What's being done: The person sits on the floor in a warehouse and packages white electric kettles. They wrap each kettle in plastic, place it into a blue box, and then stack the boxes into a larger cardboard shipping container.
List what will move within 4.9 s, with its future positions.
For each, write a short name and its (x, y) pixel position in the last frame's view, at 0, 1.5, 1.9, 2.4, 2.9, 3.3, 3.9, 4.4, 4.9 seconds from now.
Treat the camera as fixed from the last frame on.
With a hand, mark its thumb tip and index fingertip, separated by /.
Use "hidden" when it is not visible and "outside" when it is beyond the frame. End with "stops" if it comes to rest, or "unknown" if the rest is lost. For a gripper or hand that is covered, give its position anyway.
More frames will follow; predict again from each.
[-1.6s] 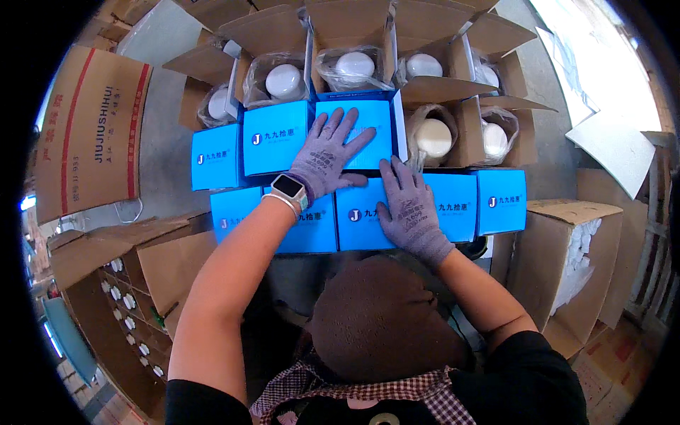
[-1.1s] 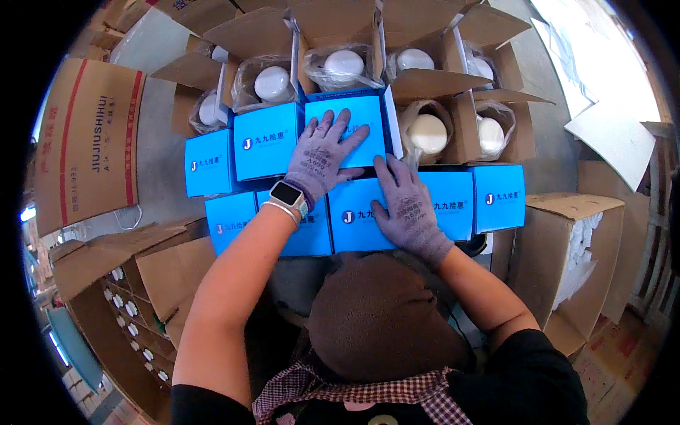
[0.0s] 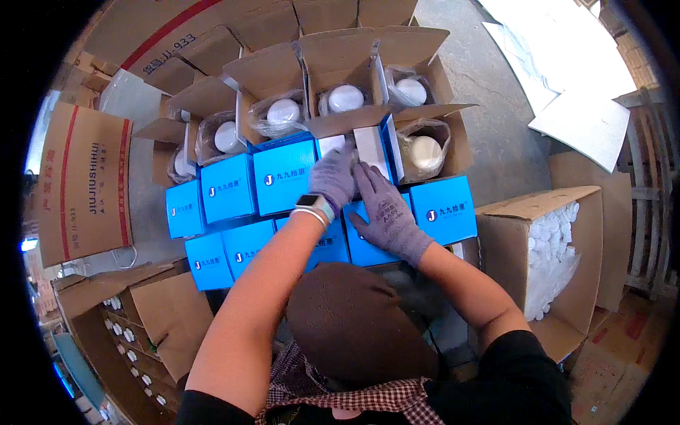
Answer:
left hand: (352, 165)/(347, 146) (372, 193)/(370, 155) (411, 145)/(394, 114) (420, 125)/(419, 126) (415, 181)/(429, 142) (425, 181)/(431, 144) (353, 223)/(342, 184) (266, 256)/(241, 228) (379, 116)/(385, 87)
right hand: (350, 216)/(356, 170) (395, 207)/(399, 180) (415, 185)/(433, 153) (431, 175)/(432, 150) (450, 172)/(453, 155) (447, 168)/(449, 155) (441, 168)/(442, 150) (429, 151)/(437, 134) (399, 85)/(426, 67)

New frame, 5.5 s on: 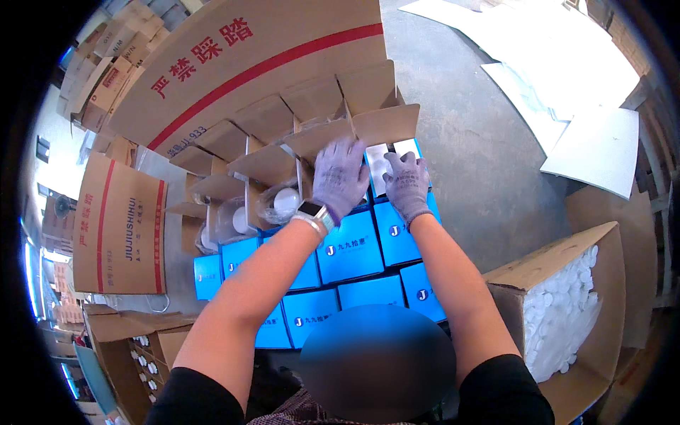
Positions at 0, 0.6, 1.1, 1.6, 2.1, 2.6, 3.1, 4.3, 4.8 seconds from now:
left hand: (364, 169)/(364, 141) (406, 190)/(399, 147) (415, 192)/(411, 158) (374, 210)/(358, 172) (295, 221)/(288, 202) (339, 180)/(335, 160) (347, 210)/(348, 172) (278, 238)/(252, 215) (255, 227)/(247, 220)
right hand: (387, 176)/(389, 158) (429, 147)/(418, 145) (423, 175)/(428, 163) (409, 184)/(414, 165) (328, 194)/(317, 176) (362, 172)/(356, 164) (366, 197)/(363, 188) (291, 214)/(270, 191) (277, 219)/(275, 200)

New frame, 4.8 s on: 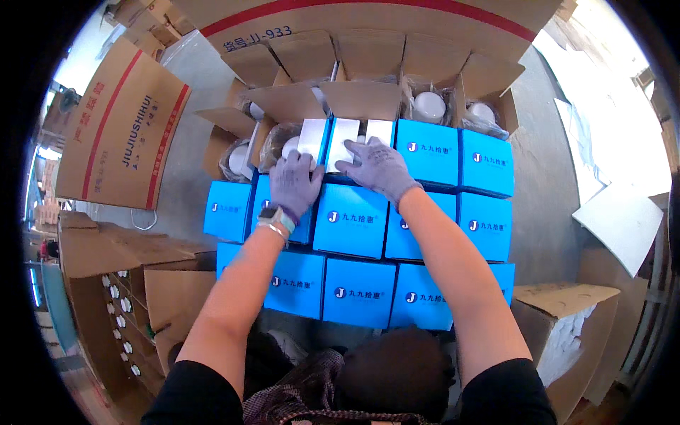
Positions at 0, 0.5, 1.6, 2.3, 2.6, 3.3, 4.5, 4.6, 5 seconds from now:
left hand: (318, 166)/(309, 154) (363, 176)/(373, 135) (338, 175)/(313, 143) (310, 158)/(300, 145) (284, 160)/(281, 150) (238, 189)/(223, 178) (225, 172)/(220, 160) (227, 174)/(221, 155) (232, 171)/(227, 161)
right hand: (348, 166)/(350, 143) (398, 162)/(389, 139) (361, 158)/(343, 135) (325, 121)/(325, 108) (300, 165)/(301, 143) (290, 183)/(284, 155) (243, 175)/(247, 154) (244, 174)/(241, 148) (242, 184)/(235, 157)

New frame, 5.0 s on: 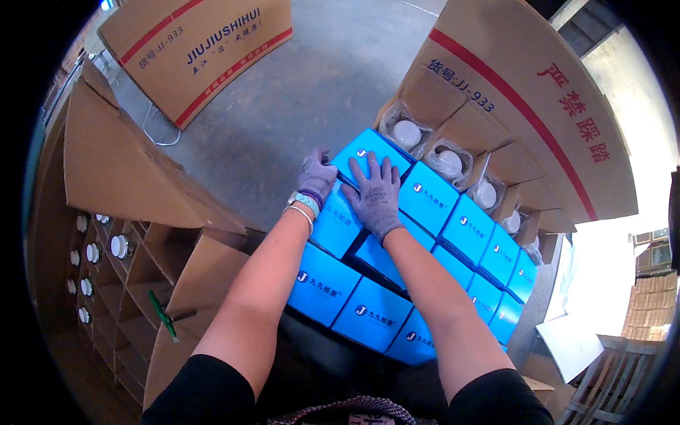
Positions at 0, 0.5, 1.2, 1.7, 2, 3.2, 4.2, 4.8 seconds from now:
blue kettle box: (369, 161) (375, 163) (383, 164) stops
blue kettle box: (405, 130) (405, 130) (411, 131) (415, 131) (419, 130) (408, 130) (416, 131) (416, 131)
left hand: (331, 163)/(327, 147) (338, 167)/(333, 158) (392, 148)/(399, 134) (390, 130)/(394, 111) (442, 87)/(445, 70) (405, 153)/(412, 127) (461, 148)/(457, 138) (433, 176)/(448, 152)
right hand: (348, 189)/(358, 159) (349, 185)/(362, 158) (411, 168)/(437, 146) (384, 147)/(399, 125) (383, 148)/(403, 130) (430, 180)/(446, 158) (440, 157)/(446, 152) (452, 200)/(459, 182)

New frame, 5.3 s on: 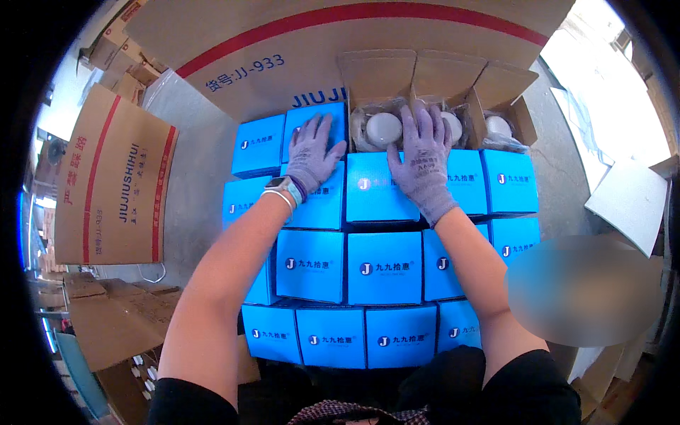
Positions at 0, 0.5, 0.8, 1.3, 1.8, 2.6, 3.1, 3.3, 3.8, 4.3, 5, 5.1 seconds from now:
left hand: (344, 146)/(334, 116) (358, 90)/(355, 73) (370, 109)/(369, 93) (384, 148)/(389, 115) (398, 148)/(388, 115) (446, 65)/(445, 45) (447, 148)/(453, 113) (446, 144)/(456, 116) (454, 148)/(451, 116) (486, 74)/(484, 59) (496, 146)/(499, 114) (497, 141)/(499, 112)
right hand: (391, 149)/(399, 112) (368, 152)/(380, 117) (378, 136)/(385, 115) (414, 158)/(409, 136) (440, 144)/(443, 122) (431, 147)/(431, 127) (469, 155)/(465, 131) (473, 156)/(465, 137) (485, 153)/(485, 137) (492, 151)/(487, 142) (531, 146)/(525, 127) (528, 146)/(526, 133)

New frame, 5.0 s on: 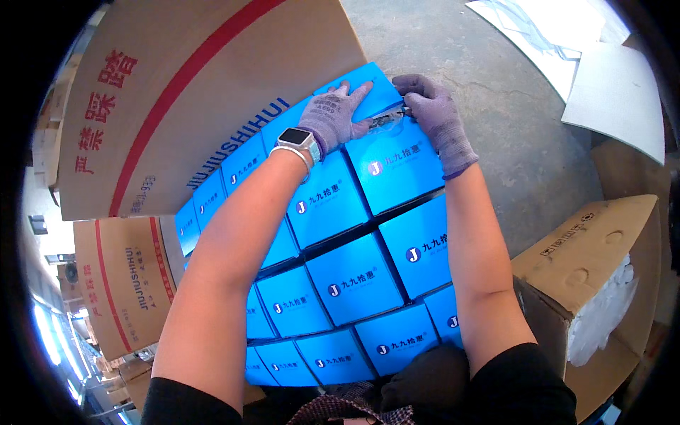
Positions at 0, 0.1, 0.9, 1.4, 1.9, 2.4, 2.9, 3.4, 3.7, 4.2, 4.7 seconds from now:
blue kettle box: (359, 96) (361, 94) (362, 97) (347, 103) (356, 103) stops
left hand: (374, 123)/(366, 82) (371, 117)/(365, 79) (373, 128)/(368, 87) (385, 134)/(358, 95) outside/(237, 411) outside outside outside outside unknown
right hand: (410, 99)/(399, 79) (409, 101)/(405, 85) (402, 100)/(399, 81) (395, 107)/(402, 97) (408, 93)/(425, 83) outside outside outside unknown

